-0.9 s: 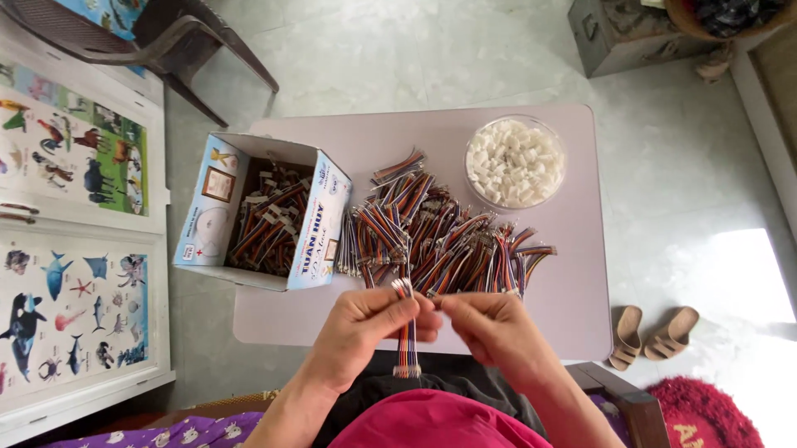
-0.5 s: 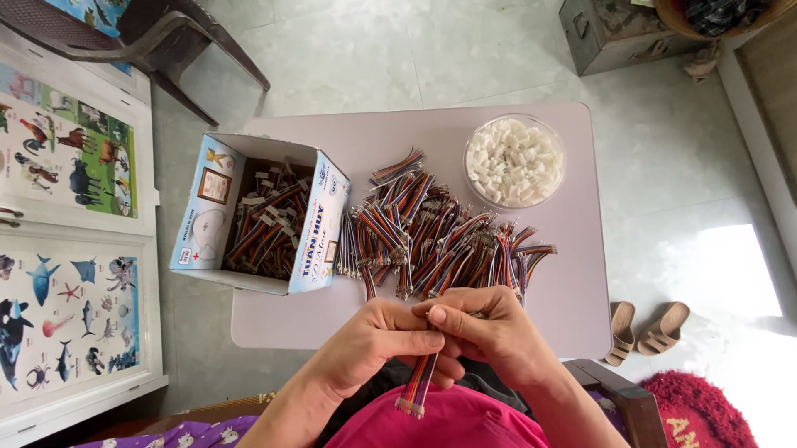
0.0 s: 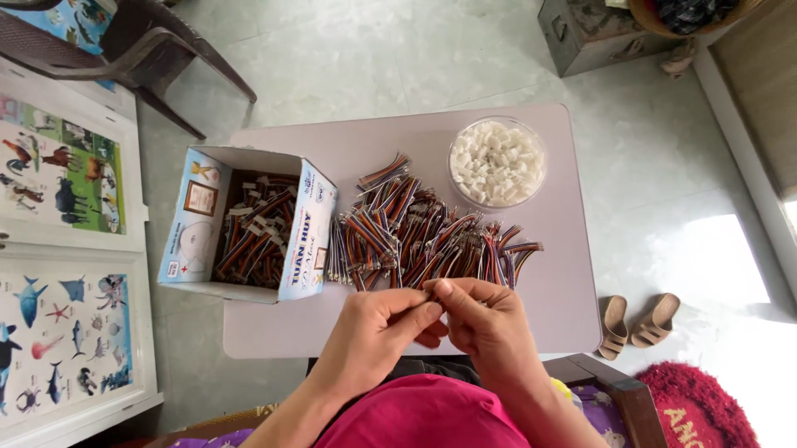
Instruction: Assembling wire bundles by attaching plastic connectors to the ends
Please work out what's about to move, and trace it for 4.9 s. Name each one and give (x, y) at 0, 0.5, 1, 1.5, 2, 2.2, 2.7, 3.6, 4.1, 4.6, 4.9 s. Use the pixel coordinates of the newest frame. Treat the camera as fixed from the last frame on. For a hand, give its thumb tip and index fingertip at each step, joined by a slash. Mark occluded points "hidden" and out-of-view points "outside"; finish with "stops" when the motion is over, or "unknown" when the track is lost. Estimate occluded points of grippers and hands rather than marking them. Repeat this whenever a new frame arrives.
multicolored wire bundle: (426, 296) (424, 304) (402, 317) (403, 327) (423, 329) (425, 330) (429, 345) (419, 335) (412, 328) stops
small white plastic connector: hidden hidden hidden (439, 307) (444, 322) (445, 326) (446, 339) (438, 332) (437, 322) (428, 327) (423, 333)
handful of white plastic connectors: hidden hidden (476, 325) (482, 329) (487, 341) (491, 343) (489, 346) (480, 341) (478, 332) (468, 340) (467, 346)
left hand: (440, 313)/(444, 329) (434, 315)/(438, 330) (427, 316)/(433, 329) (442, 331)/(441, 351) (436, 339)/(432, 356) (434, 340)/(431, 356) (434, 354)/(428, 371) (432, 347)/(422, 364) (425, 335)/(418, 360) (417, 332)/(383, 349) (416, 342)/(396, 366)
right hand: (444, 285)/(429, 298) (444, 292)/(426, 300) (466, 304)/(449, 297) (448, 306)/(447, 309) (452, 327)/(443, 326) (452, 330)/(439, 325) (452, 348)/(442, 339) (440, 339)/(437, 338) (443, 328)/(437, 322) (428, 334)/(425, 332) (424, 343)/(420, 338)

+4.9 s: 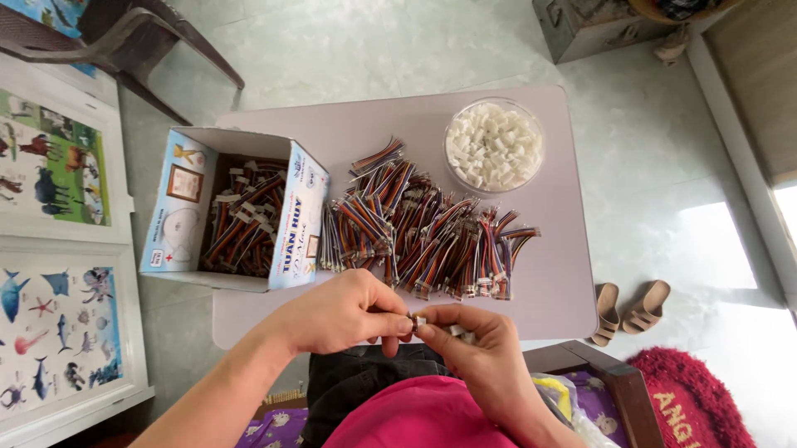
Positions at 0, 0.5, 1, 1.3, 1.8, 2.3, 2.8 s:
multicolored wire bundle: (401, 319) (367, 306) hidden hidden hidden hidden hidden
multicolored wire bundle: hidden hidden (494, 259) (464, 256) (420, 279) (409, 320) (419, 271)
small white plastic connector: (418, 321) (398, 298) hidden hidden hidden hidden hidden
handful of white plastic connectors: (463, 333) (460, 321) hidden hidden hidden hidden (465, 292)
left hand: (411, 330)/(390, 356) (373, 298)/(363, 313) (288, 226)/(289, 207) (439, 288)/(446, 263) (422, 254)/(441, 252) (434, 300)/(447, 315) (423, 272)/(433, 285)
right hand: (419, 331)/(415, 326) (431, 310)/(424, 313) (495, 276)/(506, 273) (476, 287)/(478, 296) (428, 308)/(434, 327) (435, 266)/(425, 302) (445, 245)/(425, 262)

